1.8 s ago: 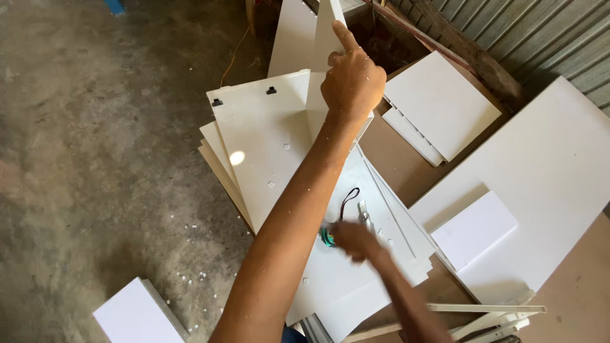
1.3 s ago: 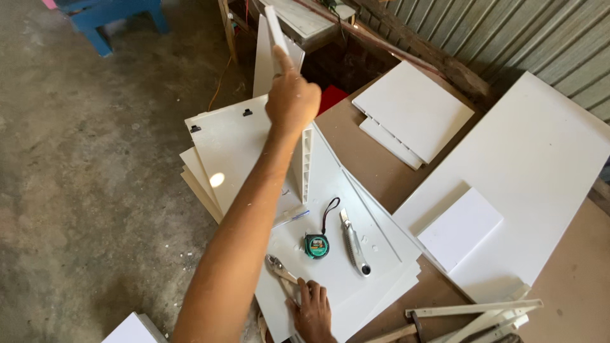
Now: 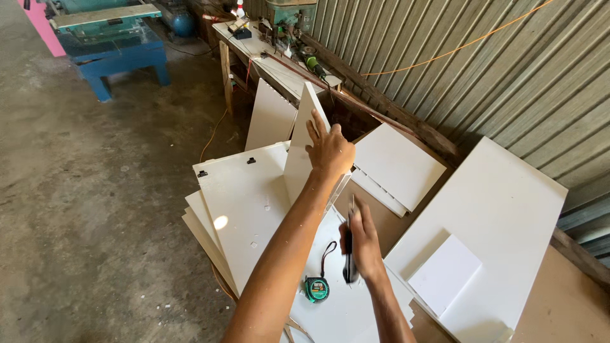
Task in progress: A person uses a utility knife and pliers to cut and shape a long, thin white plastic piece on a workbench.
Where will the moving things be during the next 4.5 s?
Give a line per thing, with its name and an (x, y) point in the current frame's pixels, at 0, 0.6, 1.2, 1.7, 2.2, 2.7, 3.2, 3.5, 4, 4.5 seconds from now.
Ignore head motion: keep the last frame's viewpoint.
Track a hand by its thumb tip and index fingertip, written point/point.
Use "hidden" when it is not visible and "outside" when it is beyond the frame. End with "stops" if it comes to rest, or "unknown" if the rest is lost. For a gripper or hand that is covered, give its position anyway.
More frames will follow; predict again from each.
white hollow plastic panel: (308, 152) (300, 154) (299, 154) (303, 158) (308, 162) (310, 164) (307, 150) (293, 153) (302, 166) (302, 166)
utility knife: (350, 243) (347, 228) (338, 226) (333, 221) (332, 231) (334, 229) (335, 222) (323, 230) (335, 233) (328, 228)
left hand: (340, 146)/(338, 135) (336, 149)/(338, 135) (334, 150)/(332, 130) (330, 148)/(327, 126) (317, 148)/(321, 123) (320, 150)/(324, 122) (339, 141)/(335, 113) (326, 146)/(322, 119) (318, 148)/(319, 120) (316, 151)/(320, 124)
right hand: (354, 221)/(351, 203) (348, 203)/(344, 191) (344, 200)/(336, 192) (339, 199)/(330, 192) (330, 203)/(321, 189) (331, 198)/(321, 186) (338, 194)/(331, 183) (329, 195)/(320, 188) (331, 202)/(325, 192) (326, 205)/(319, 193)

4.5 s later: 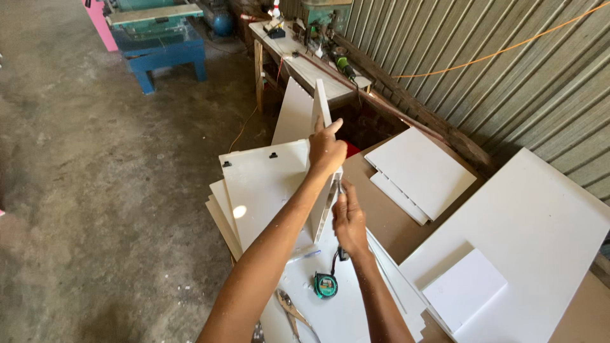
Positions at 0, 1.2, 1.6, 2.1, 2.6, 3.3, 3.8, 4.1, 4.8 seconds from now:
left hand: (337, 146)/(342, 120) (332, 142)/(337, 116) (334, 142)/(339, 116) (331, 142)/(336, 117) (331, 144)/(335, 117) (332, 147)/(333, 117) (330, 148)/(330, 116) (332, 147)/(332, 116) (336, 144)/(338, 115)

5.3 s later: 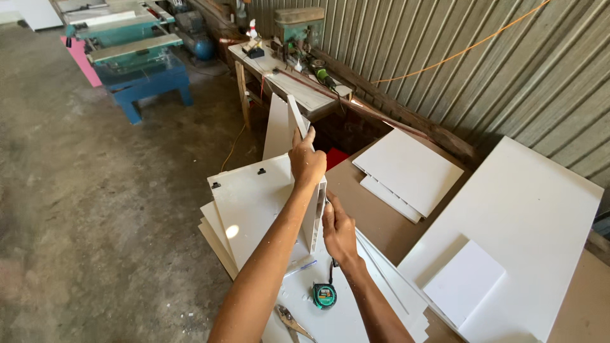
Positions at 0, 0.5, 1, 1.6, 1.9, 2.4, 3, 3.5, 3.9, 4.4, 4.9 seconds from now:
white hollow plastic panel: (307, 173) (279, 180) (297, 175) (301, 159) (303, 157) (303, 158) (302, 160) (306, 158) (311, 161) (309, 160) (305, 158)
utility knife: (329, 227) (339, 313) (334, 315) (336, 250) (334, 246) (337, 252) (337, 257) (333, 250) (328, 248) (327, 246) (327, 258)
left hand: (315, 155)/(314, 127) (277, 162)/(277, 146) (303, 157)/(288, 134) (323, 152)/(298, 130) (328, 150)/(302, 128) (334, 149)/(308, 128) (332, 148)/(306, 128) (333, 147)/(307, 126) (331, 150)/(306, 127) (325, 150)/(301, 127) (333, 148)/(308, 126)
right hand: (329, 210)/(322, 198) (339, 288)/(334, 282) (332, 288)/(331, 272) (333, 233)/(328, 221) (332, 227)/(326, 218) (332, 226)/(325, 217) (331, 224)/(323, 223) (333, 229)/(326, 222) stops

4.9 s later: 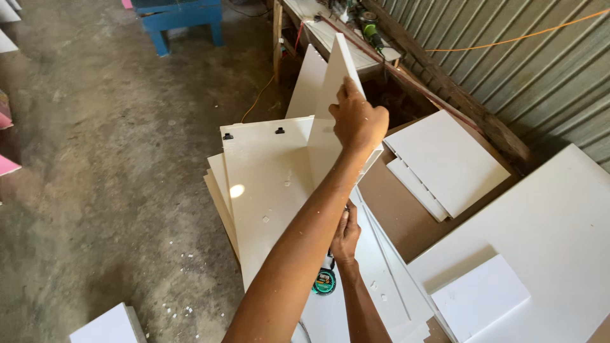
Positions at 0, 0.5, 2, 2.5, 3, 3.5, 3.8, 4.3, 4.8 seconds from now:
white hollow plastic panel: (334, 124) (330, 123) (330, 126) (314, 127) (317, 130) (321, 129) (324, 129) (315, 132) (311, 133)
utility knife: (334, 243) (330, 241) (334, 225) (332, 233) (328, 230) (331, 229) (329, 229) (328, 235) (328, 234)
left hand: (372, 117)/(345, 83) (365, 118)/(338, 83) (335, 111)/(322, 76) (316, 130)/(297, 85) (325, 128)/(304, 81) (330, 133)/(306, 84) (332, 131)/(310, 79) (322, 137)/(300, 87) (320, 136)/(297, 85)
right hand: (347, 218)/(342, 203) (344, 215)/(340, 201) (336, 212)/(331, 199) (334, 215)/(324, 201) (327, 216)/(319, 201) stops

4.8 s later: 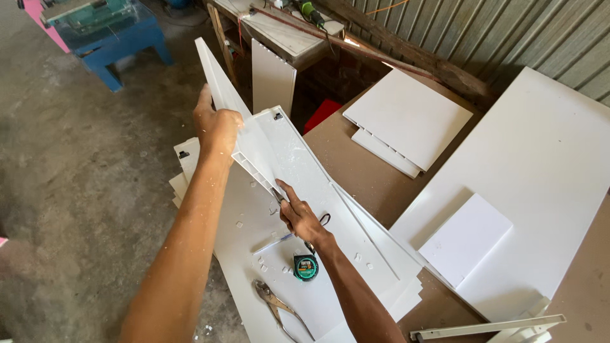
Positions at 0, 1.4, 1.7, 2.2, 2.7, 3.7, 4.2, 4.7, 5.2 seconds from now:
white hollow plastic panel: (240, 129) (232, 135) (234, 128) (234, 123) (236, 121) (233, 123) (237, 123) (244, 118) (249, 115)
utility knife: (293, 221) (285, 221) (289, 227) (289, 223) (317, 232) (311, 233) (322, 239) (308, 227) (301, 220)
left hand: (248, 130)/(213, 85) (236, 133)/(201, 90) (243, 128)/(208, 84) (231, 109)/(207, 73) (270, 105)/(234, 76) (265, 105)/(236, 79) (271, 106)/(241, 77) stops
right hand: (285, 204)/(276, 190) (276, 206)/(271, 190) (280, 205)/(273, 189) (281, 211)/(278, 196) (301, 196)/(301, 186) (299, 200)/(302, 185) (303, 202)/(309, 198) (302, 198)/(297, 189) (300, 196)/(295, 186)

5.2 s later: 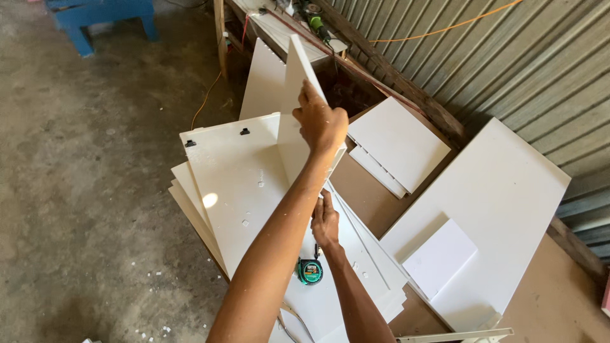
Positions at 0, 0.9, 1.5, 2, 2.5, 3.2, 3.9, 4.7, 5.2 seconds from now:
white hollow plastic panel: (301, 122) (320, 128) (311, 125) (306, 122) (308, 123) (305, 122) (309, 122) (319, 127) (321, 126)
left hand: (331, 119)/(302, 82) (326, 112)/(305, 75) (332, 112)/(307, 79) (341, 117)/(312, 82) (345, 118)/(318, 85) (343, 118)/(315, 84) (343, 119)/(315, 85) (332, 114)/(310, 77) (330, 112)/(310, 80)

